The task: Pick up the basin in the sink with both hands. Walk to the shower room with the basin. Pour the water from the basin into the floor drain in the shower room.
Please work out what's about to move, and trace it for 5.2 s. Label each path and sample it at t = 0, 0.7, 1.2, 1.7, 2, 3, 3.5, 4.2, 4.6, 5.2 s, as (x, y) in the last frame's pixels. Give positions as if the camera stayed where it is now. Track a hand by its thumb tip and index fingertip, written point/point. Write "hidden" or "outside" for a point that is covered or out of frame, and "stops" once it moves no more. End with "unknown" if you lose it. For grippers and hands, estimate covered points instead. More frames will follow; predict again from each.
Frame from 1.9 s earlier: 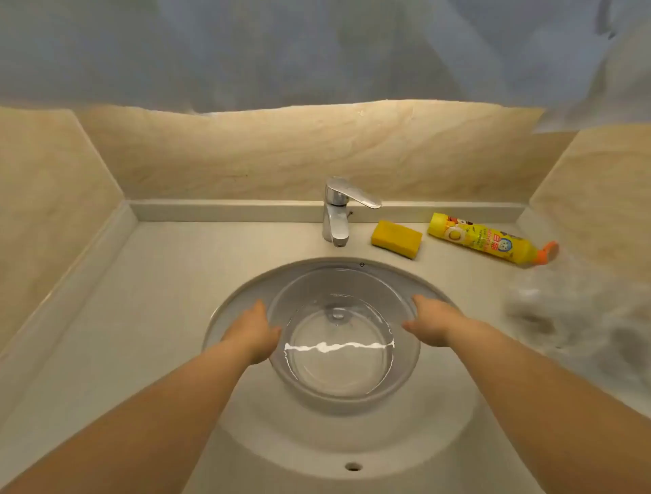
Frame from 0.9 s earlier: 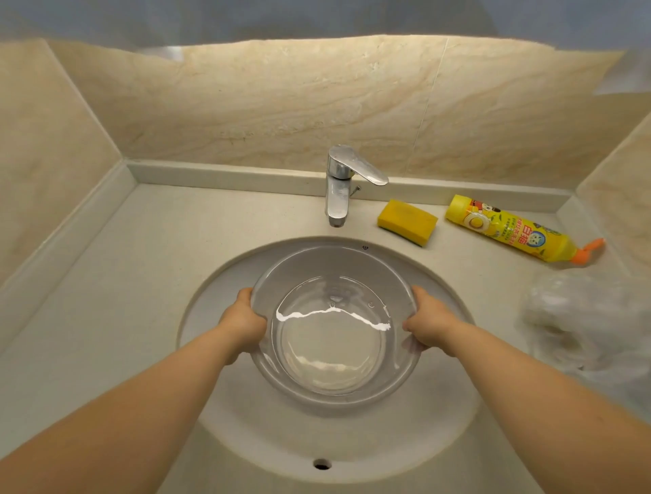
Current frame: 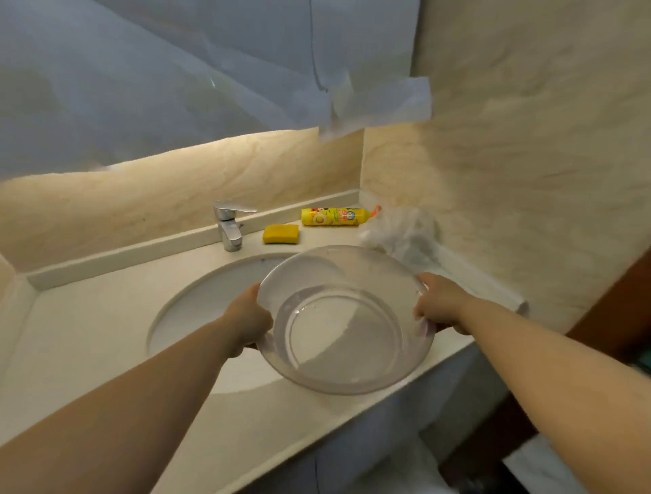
clear plastic basin: (344, 319) outside outside outside outside outside outside outside outside outside
left hand: (279, 315)/(281, 290) (649, 478)/(639, 418) outside outside outside outside outside outside outside (647, 259)/(631, 253)
right hand: (421, 309)/(406, 292) outside outside outside outside outside outside outside outside outside

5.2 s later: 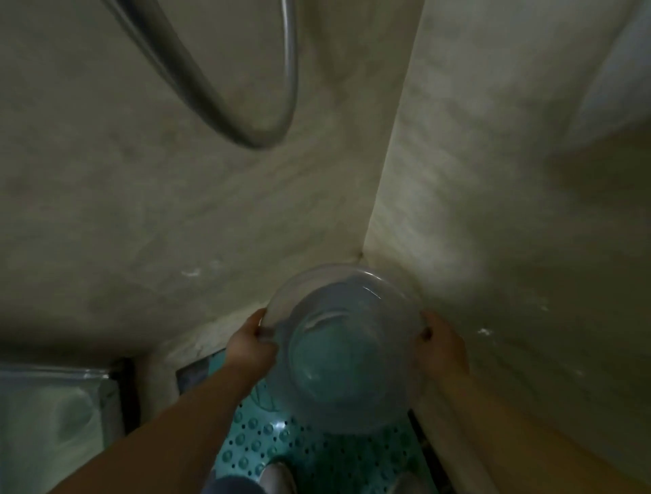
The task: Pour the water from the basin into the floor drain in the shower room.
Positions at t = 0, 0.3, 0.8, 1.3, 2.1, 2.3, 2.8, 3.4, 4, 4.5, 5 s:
clear plastic basin: (345, 347) (347, 344) (350, 336) (354, 337) (352, 334) stops
left hand: (269, 346)/(266, 309) (291, 335)/(287, 310) (302, 322)/(299, 305) (303, 321)/(302, 304) (307, 326)/(299, 308) (307, 326)/(298, 308) (310, 315)/(298, 306) (306, 308)/(300, 303) stops
right hand: (423, 331)/(414, 313) (398, 334)/(396, 322) (402, 327)/(400, 323) (406, 329)/(407, 327) (410, 330)/(410, 327) (410, 331)/(411, 328) (406, 330)/(408, 329) (405, 325)/(406, 329) stops

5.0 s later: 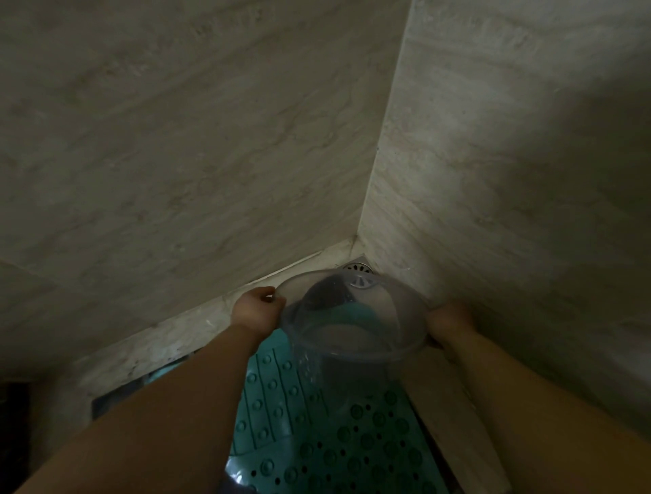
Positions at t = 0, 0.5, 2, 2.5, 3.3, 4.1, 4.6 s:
left hand: (283, 294)/(274, 289) (282, 292)/(274, 287) (283, 285)/(276, 283) (282, 285)/(275, 282) (282, 279)/(278, 281) stops

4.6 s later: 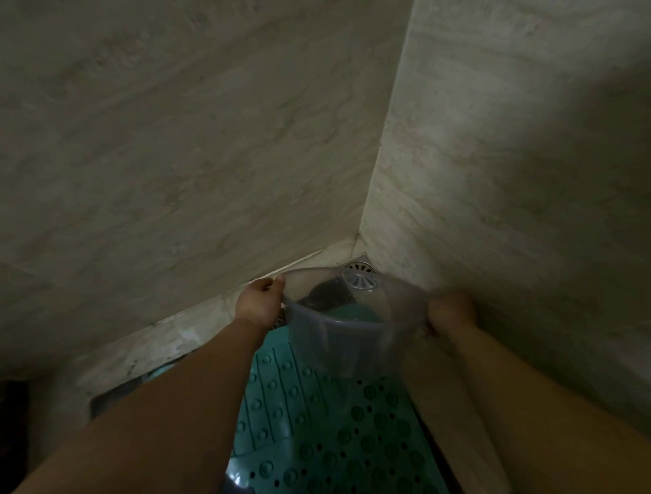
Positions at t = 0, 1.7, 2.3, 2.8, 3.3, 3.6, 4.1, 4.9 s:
clear plastic basin: (352, 319) (351, 312) (350, 311) (350, 310) (351, 309) (351, 308) (350, 307) (349, 301)
left hand: (281, 272)/(281, 284) (277, 262)/(284, 274) (273, 263)/(280, 272) (275, 261)/(285, 276) (274, 259)/(290, 276) (275, 258)/(292, 276) (276, 260)/(292, 272) (281, 257)/(291, 271)
right hand: (434, 311)/(428, 324) (429, 288)/(427, 299) (422, 279)/(417, 299) (421, 278)/(419, 292) (422, 277)/(420, 293) (422, 276)/(422, 292) (424, 272)/(424, 287) (428, 265)/(418, 282)

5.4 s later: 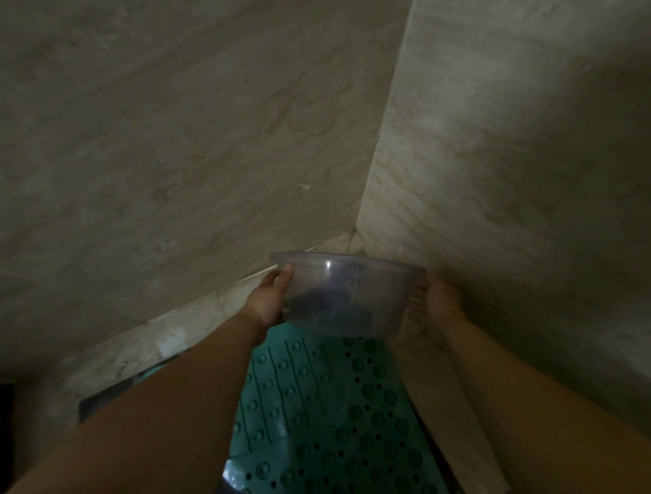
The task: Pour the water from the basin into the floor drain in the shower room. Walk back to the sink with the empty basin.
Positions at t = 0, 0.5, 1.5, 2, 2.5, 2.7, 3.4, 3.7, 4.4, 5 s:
clear plastic basin: (347, 293) (345, 287) (342, 273) (340, 258) (336, 261) (334, 262) (330, 263) (329, 265) (331, 266) (328, 324)
left hand: (289, 261)/(290, 266) (292, 265)/(292, 276) (292, 263)/(285, 268) (286, 254)/(281, 265) (280, 247)/(278, 270) (279, 245)/(278, 269) (275, 242)/(275, 273) (274, 242)/(271, 277) (279, 275)/(247, 250) (251, 283)/(259, 288)
right hand: (420, 279)/(405, 282) (403, 281)/(397, 283) (389, 271)/(389, 267) (394, 263)/(390, 265) (391, 257)/(390, 270) (391, 255)/(389, 271) (388, 255)/(386, 266) (388, 255)/(385, 268) (422, 244)/(398, 260) (391, 311)/(394, 317)

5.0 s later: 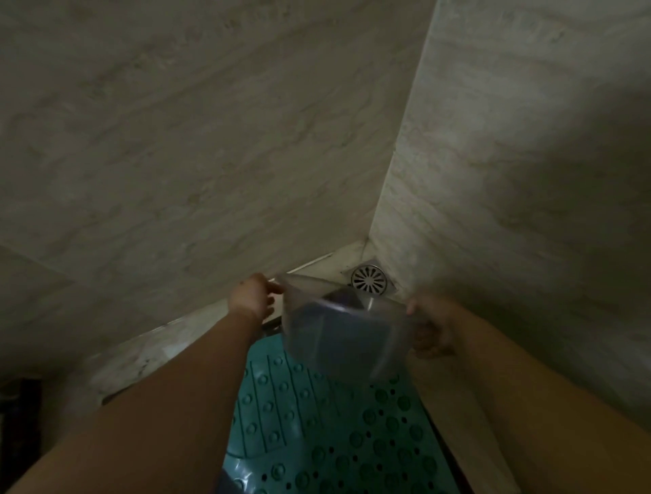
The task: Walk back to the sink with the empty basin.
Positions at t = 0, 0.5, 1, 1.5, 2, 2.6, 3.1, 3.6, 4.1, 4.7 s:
clear plastic basin: (346, 326) (344, 318) (198, 240) hidden hidden hidden hidden hidden hidden hidden
left hand: (272, 285)/(280, 290) (261, 309)/(260, 303) outside unknown
right hand: (407, 314)/(410, 320) (419, 308)/(417, 315) (513, 93)/(524, 125) unknown

